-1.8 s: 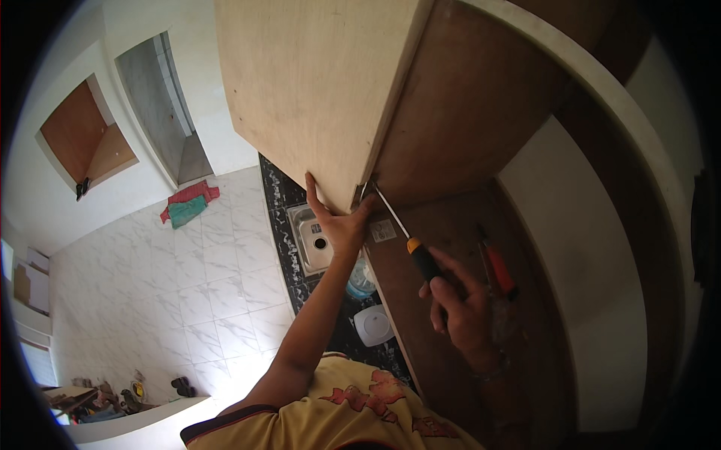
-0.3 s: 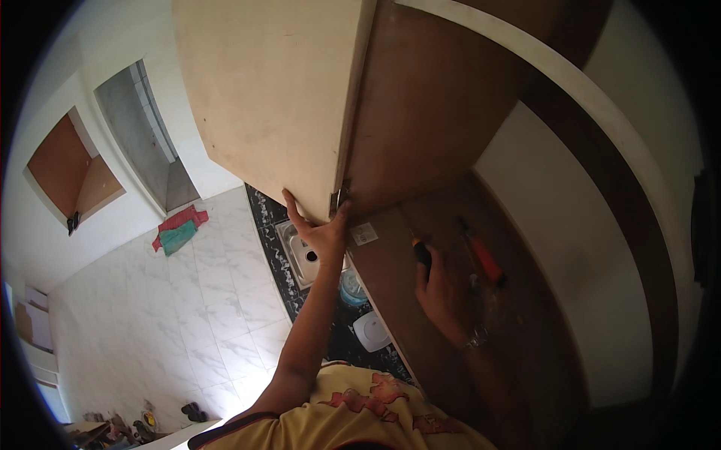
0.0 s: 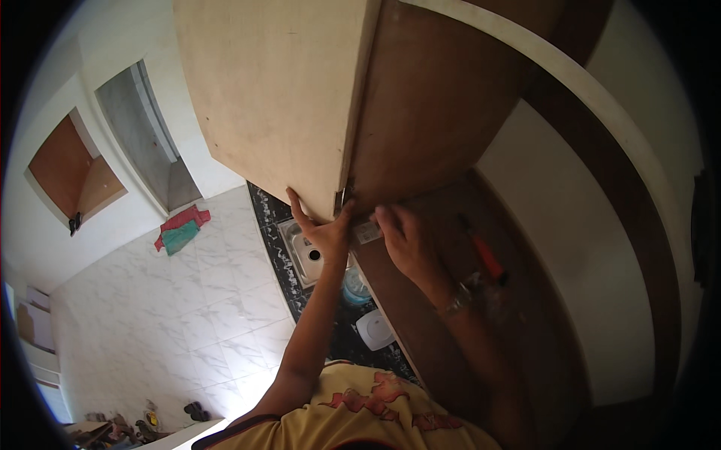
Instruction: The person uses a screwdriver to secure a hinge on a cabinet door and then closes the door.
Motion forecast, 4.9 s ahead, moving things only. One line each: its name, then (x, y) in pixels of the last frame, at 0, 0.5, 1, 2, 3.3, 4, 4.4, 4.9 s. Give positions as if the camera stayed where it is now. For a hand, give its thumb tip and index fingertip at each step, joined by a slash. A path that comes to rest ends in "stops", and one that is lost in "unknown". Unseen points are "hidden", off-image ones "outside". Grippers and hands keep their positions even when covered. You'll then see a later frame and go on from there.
light plywood cabinet door: (278, 99) (283, 91) (287, 89) (260, 66) (276, 94) outside outside (298, 56)
left hand: (352, 201)/(287, 190) (353, 201)/(296, 190) (354, 200)/(295, 186) (337, 201)/(284, 191) (343, 202)/(286, 185) (346, 204)/(294, 186) (351, 202)/(293, 185) (354, 201)/(297, 182)
right hand: (381, 211)/(381, 214) (356, 183)/(351, 199) (348, 193)/(356, 196) (340, 200)/(342, 188) (411, 237)/(409, 229) (356, 208)/(358, 190) (341, 194)/(345, 179) (346, 191)/(351, 176)

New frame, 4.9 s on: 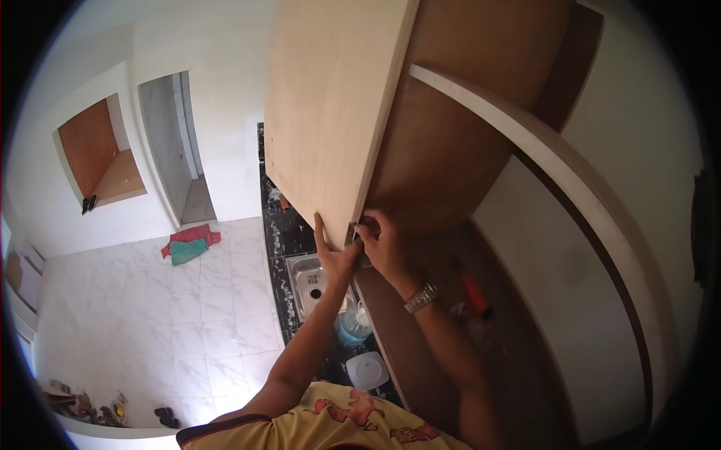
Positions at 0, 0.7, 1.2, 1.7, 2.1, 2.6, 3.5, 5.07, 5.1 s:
light plywood cabinet door: (332, 110) (328, 159) (333, 169) (334, 172) (333, 173) (332, 166) (325, 138) stops
flat metal strip: hidden hidden hidden hidden (338, 276) (375, 304) stops
left hand: (361, 236)/(316, 214) (357, 237)/(321, 214) (325, 239)/(322, 215) (336, 248)/(348, 238) (309, 245)/(312, 238) (310, 234)/(320, 232) (318, 223)/(338, 217) stops

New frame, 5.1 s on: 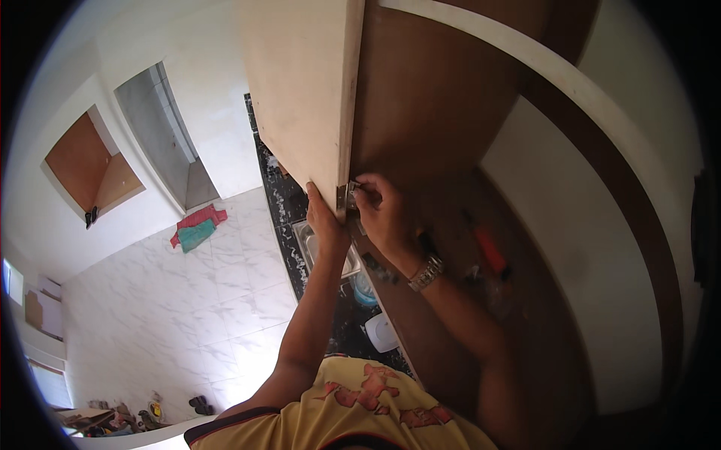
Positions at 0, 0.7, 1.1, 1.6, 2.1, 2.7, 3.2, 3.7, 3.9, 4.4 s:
left hand: (307, 187)/(330, 179) (306, 188)/(330, 181) (311, 185)/(331, 179) (306, 187)/(330, 180) (333, 197)/(331, 188) (330, 197)/(332, 194) (339, 201)/(336, 193) (338, 196)/(336, 201) (338, 197)/(336, 201) (337, 202)/(338, 199)
right hand: (352, 193)/(356, 182) (349, 191)/(355, 188) (349, 193)/(358, 186) (346, 198)/(350, 180) (347, 197)/(350, 183) (344, 205)/(349, 189) (349, 205)/(353, 188) (349, 208)/(352, 195) (349, 210)/(349, 201) (349, 209)/(349, 203)

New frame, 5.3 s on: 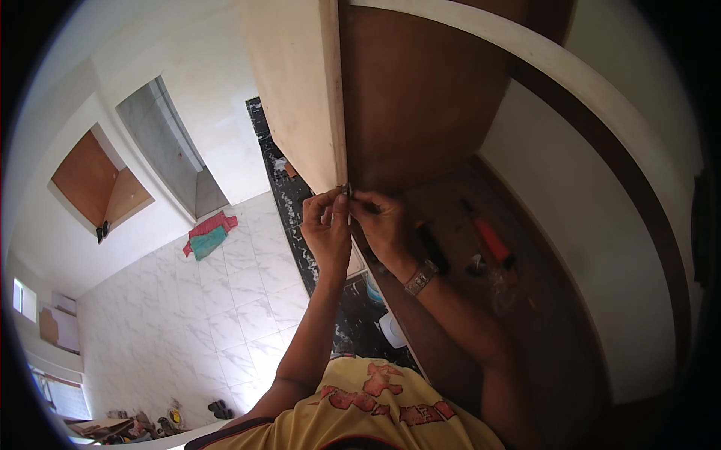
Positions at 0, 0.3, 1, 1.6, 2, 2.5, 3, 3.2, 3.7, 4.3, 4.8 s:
light plywood cabinet door: (299, 90) (297, 92) (296, 93) (297, 109) stops
flat metal strip: hidden hidden hidden (372, 258) (371, 263) (359, 196) (352, 193) (357, 195) (368, 211) (363, 202) (358, 199)
left hand: (339, 194)/(340, 195) (333, 193)/(336, 195) (345, 199)/(338, 199) (343, 201)/(334, 197) (343, 202)/(334, 198) (344, 204)/(336, 199) (345, 207)/(336, 201) stops
right hand: (347, 202)/(347, 195) (347, 203)/(346, 195) (351, 204)/(350, 194) (376, 260)/(377, 248) (378, 266)/(380, 254) (364, 199)/(363, 194) (359, 202)/(356, 186) (370, 205)/(363, 182) (378, 214)/(371, 198) (375, 208)/(373, 190) (364, 203)/(360, 192)

